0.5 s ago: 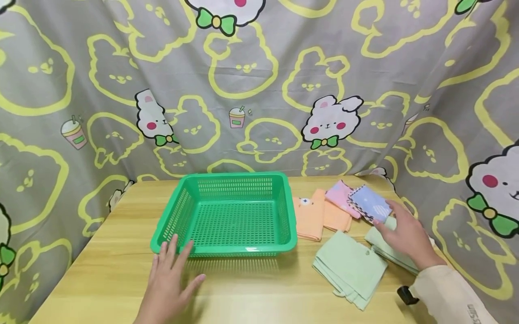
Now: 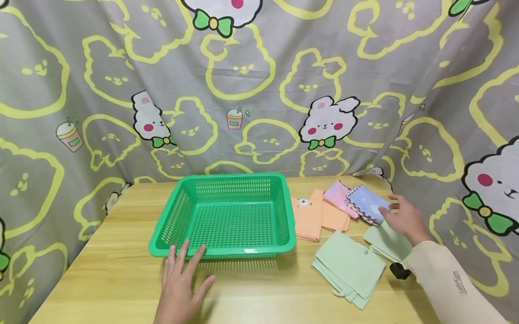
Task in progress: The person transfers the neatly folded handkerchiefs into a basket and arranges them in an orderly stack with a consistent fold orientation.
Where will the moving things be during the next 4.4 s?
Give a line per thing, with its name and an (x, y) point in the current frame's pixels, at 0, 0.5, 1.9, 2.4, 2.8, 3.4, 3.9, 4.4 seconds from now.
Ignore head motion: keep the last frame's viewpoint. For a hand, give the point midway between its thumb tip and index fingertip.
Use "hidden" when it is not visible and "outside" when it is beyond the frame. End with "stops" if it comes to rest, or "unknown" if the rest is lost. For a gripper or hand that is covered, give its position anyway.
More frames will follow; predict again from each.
right hand: (387, 202) (394, 205) (389, 216) (380, 214) (379, 210) (388, 205) (386, 199) (385, 188)

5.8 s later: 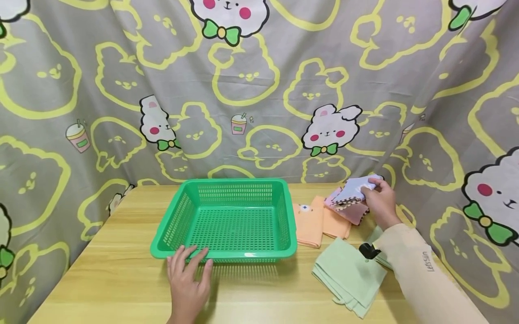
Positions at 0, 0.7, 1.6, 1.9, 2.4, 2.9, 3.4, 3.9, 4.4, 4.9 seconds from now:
blue handkerchief with checkered trim: (354, 192) (346, 190) (335, 187) (330, 187) (323, 185) (316, 183) (310, 184) (302, 181) (294, 179) (285, 181)
right hand: (369, 184) (362, 182) (349, 178) (344, 177) (336, 175) (329, 174) (322, 174) (314, 170) (306, 168) (297, 169)

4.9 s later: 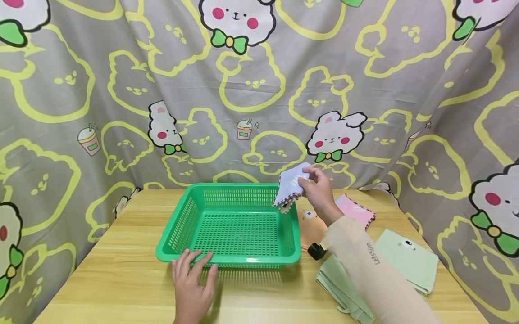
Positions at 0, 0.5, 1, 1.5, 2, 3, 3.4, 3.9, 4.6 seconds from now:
blue handkerchief with checkered trim: (289, 186) (285, 189) (279, 192) (272, 197) (264, 200) (254, 205) (250, 210) (244, 215) (245, 223)
right hand: (301, 175) (296, 177) (289, 181) (281, 184) (272, 186) (260, 191) (252, 195) (249, 205) (252, 215)

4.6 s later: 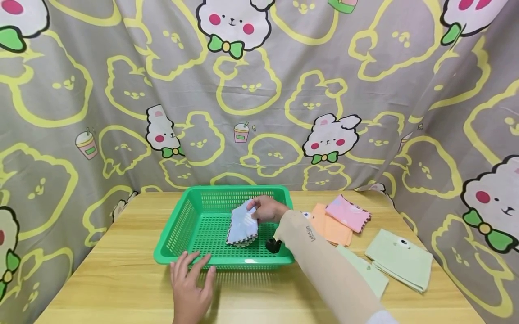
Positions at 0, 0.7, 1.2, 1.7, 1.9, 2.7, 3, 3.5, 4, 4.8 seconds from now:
right hand: (249, 217) (256, 220) (256, 220) (259, 216) (259, 216) (268, 198) (282, 190) (300, 188) (312, 194) (328, 206)

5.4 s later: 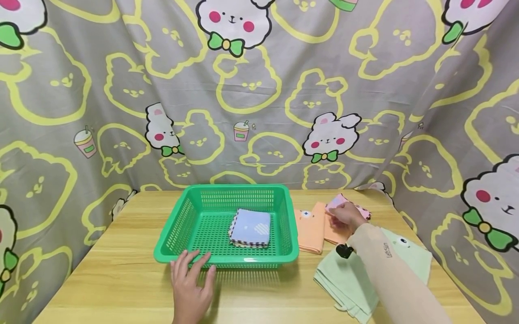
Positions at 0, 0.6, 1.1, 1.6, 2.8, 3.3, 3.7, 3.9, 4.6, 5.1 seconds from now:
right hand: (333, 212) (332, 214) (338, 209) (351, 212) (358, 211) (358, 207) (359, 210) (361, 209) (362, 204) (362, 201)

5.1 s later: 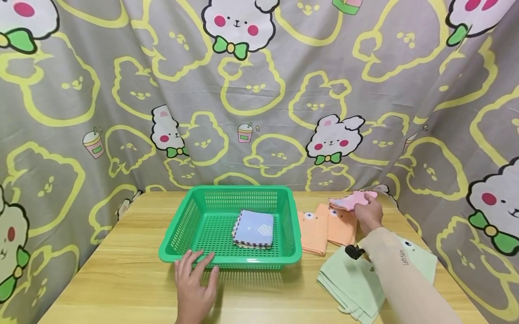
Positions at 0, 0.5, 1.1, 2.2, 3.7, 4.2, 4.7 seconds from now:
pink handkerchief with checkered trim: (352, 200) (352, 198) (350, 194) (344, 190) (333, 185) (331, 184) (327, 184)
right hand: (366, 203) (365, 201) (362, 195) (357, 190) (345, 183) (343, 182) (339, 180)

